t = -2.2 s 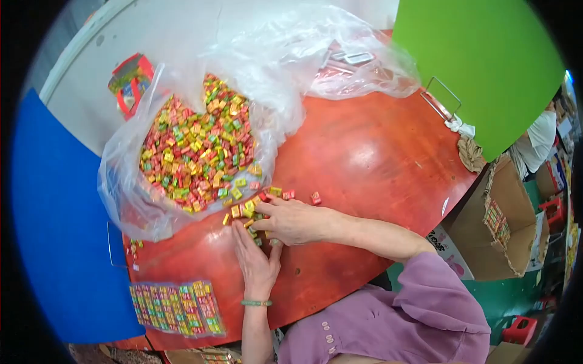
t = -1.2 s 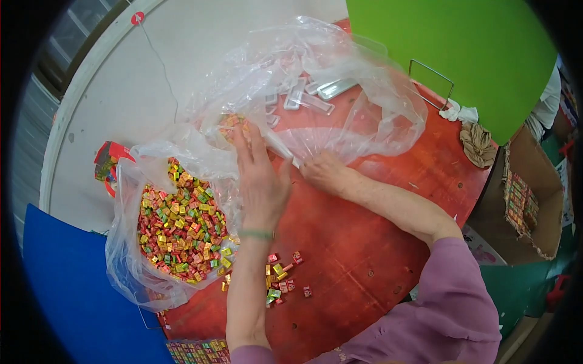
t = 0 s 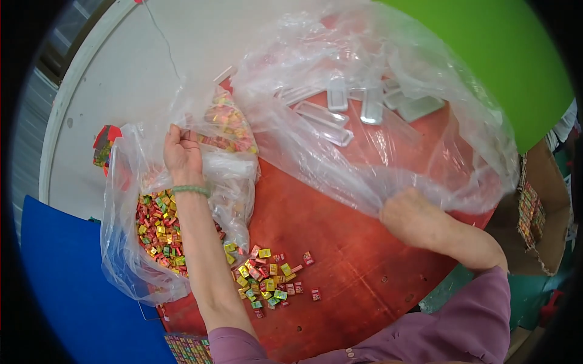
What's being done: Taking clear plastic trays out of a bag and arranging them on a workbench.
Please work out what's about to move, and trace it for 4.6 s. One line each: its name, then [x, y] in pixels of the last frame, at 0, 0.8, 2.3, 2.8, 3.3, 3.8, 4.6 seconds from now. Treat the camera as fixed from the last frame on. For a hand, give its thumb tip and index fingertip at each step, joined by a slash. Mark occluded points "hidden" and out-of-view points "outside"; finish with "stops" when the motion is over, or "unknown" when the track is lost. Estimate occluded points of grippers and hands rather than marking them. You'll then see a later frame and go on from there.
large clear plastic bag: [373, 109] [394, 124] [368, 139] [336, 114] stops
left hand: [177, 123]/[179, 122] [286, 129]/[271, 120] [285, 128]/[276, 114] [327, 147]/[317, 114] [384, 171]/[346, 145] [328, 125]/[312, 121] [335, 116]/[314, 110]
right hand: [394, 220]/[397, 221] [374, 240]/[360, 235] [276, 26]/[264, 18] [430, 126]/[423, 117] [413, 115]/[402, 91] [383, 84]/[381, 73] [343, 83]/[339, 77]

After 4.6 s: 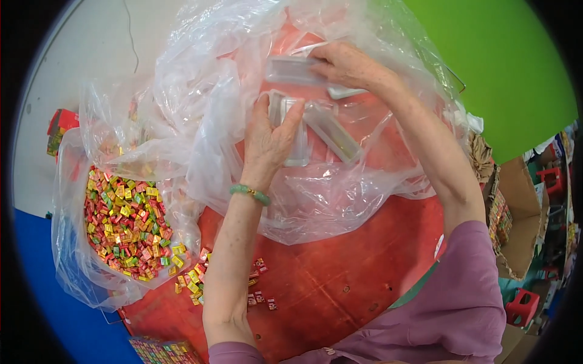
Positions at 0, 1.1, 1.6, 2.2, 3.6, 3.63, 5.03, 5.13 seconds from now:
large clear plastic bag: [305, 118] [305, 118] [305, 118] [305, 118] [305, 118] [305, 118] [298, 88] [291, 77]
thick stack of clear plastic trays: [296, 71] [282, 121] [289, 140] [288, 138] [340, 268] [343, 266] [299, 223] [296, 221]
stack of clear plastic trays: hidden hidden hidden [358, 86] hidden hidden [341, 126] [324, 99]
left hand: [298, 105]/[275, 96] [298, 110]/[296, 103] [299, 127]/[288, 115] [291, 123]/[293, 117] [347, 295]/[323, 240] [350, 293]/[327, 238] [316, 230]/[284, 188] [313, 226]/[277, 181]
right hand: [312, 68]/[309, 61] [331, 94]/[347, 90] [336, 88]/[321, 73] [341, 81]/[342, 66] [324, 66]/[338, 51] [324, 65]/[338, 51] [357, 121]/[351, 116] [333, 97]/[330, 93]

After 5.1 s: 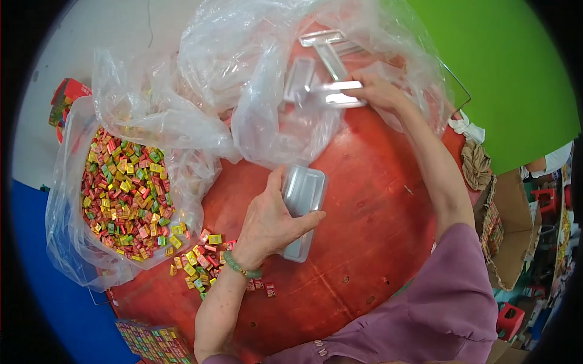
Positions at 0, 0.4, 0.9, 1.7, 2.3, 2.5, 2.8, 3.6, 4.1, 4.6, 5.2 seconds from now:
large clear plastic bag: [310, 68] [302, 55] [295, 45] [308, 35] stops
thick stack of clear plastic trays: [302, 209] [300, 197] [311, 231] [311, 218] [313, 261] [316, 266] [302, 285] [322, 276] [334, 267] [342, 254] [323, 243]
stack of clear plastic trays: [335, 95] [315, 47] [302, 93] [354, 72] [347, 239] [346, 233] stops
stack of clear plastic trays: hidden hidden hidden hidden hidden hidden [344, 251] [325, 278] stops
left hand: [319, 215]/[286, 169] [320, 200]/[281, 158] [330, 232]/[308, 202] [327, 212]/[309, 191] [319, 266]/[312, 235] [317, 269]/[310, 237] [320, 282]/[314, 256] [330, 277]/[326, 248] [351, 276]/[343, 244] [359, 261]/[347, 230] [336, 247]/[328, 221]
right hand: [344, 93]/[342, 90] [332, 50]/[340, 45] [319, 87]/[322, 84] [364, 72]/[366, 65] [365, 240]/[366, 213] [334, 293]/[334, 235] [349, 284]/[343, 236] [337, 296]/[338, 274] [358, 280]/[355, 276] [369, 265]/[362, 264] [394, 157]/[397, 157]

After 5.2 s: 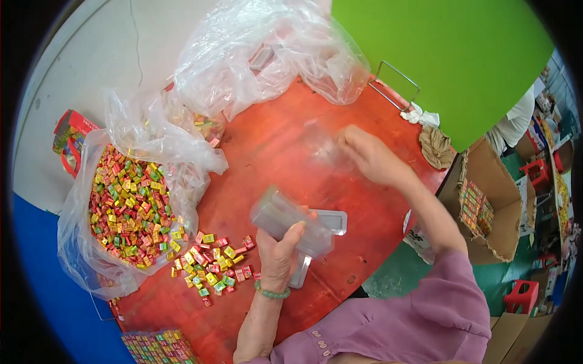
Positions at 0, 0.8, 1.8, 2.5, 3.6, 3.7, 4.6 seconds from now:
thick stack of clear plastic trays: [291, 224] [279, 223] [288, 213] [290, 217] [300, 219] [303, 220] [311, 219]
clear plastic tray: [325, 148] [328, 81] [336, 101] stops
left hand: [302, 226]/[293, 206] [280, 229]/[278, 206] [300, 217]/[292, 194] [301, 216]/[291, 197] [316, 223]/[305, 201] [318, 224]/[307, 201] [320, 223]/[315, 200]
right hand: [343, 149]/[346, 149] [334, 73]/[337, 75] [334, 150]/[331, 135] [354, 175]/[352, 174] [329, 239]/[326, 231] [331, 239]/[328, 232] [378, 125]/[374, 121]

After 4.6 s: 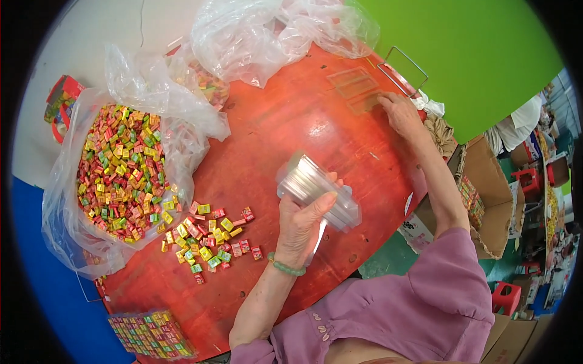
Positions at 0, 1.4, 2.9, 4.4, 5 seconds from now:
thick stack of clear plastic trays: [319, 192] [328, 198] [339, 206] [367, 227] [357, 227]
left hand: [329, 195]/[322, 172] [343, 200]/[330, 178] [359, 214]/[345, 185] [380, 236]/[377, 215] [374, 235]/[362, 208]
right hand: [384, 107]/[380, 103] [395, 126]/[390, 113] [366, 224]/[366, 209] [387, 244]/[382, 241] [415, 166]/[412, 158]

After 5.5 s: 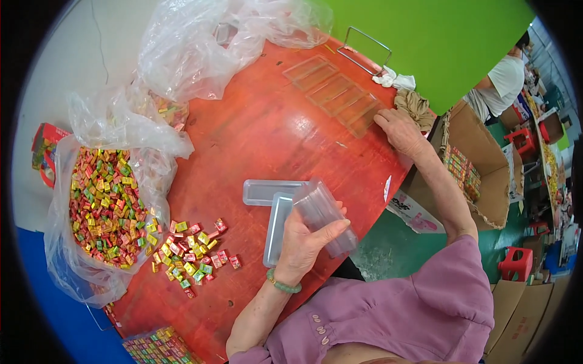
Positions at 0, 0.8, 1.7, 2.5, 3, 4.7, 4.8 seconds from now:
thick stack of clear plastic trays: [324, 218] [321, 215] [331, 220] [331, 207] [341, 210] [347, 210] [350, 213]
clear plastic tray: [366, 121] [343, 99] [348, 101] stops
left hand: [344, 223]/[329, 197] [341, 222]/[327, 193] [352, 230]/[342, 205] [347, 207]/[333, 185] [363, 213]/[346, 190] [366, 209]/[349, 188] [370, 214]/[354, 194]
right hand: [388, 127]/[379, 119] [365, 102]/[358, 99] [355, 239]/[350, 236] [373, 136]/[368, 128] [368, 226]/[362, 222] [375, 213]/[373, 204] [367, 234]/[368, 222]

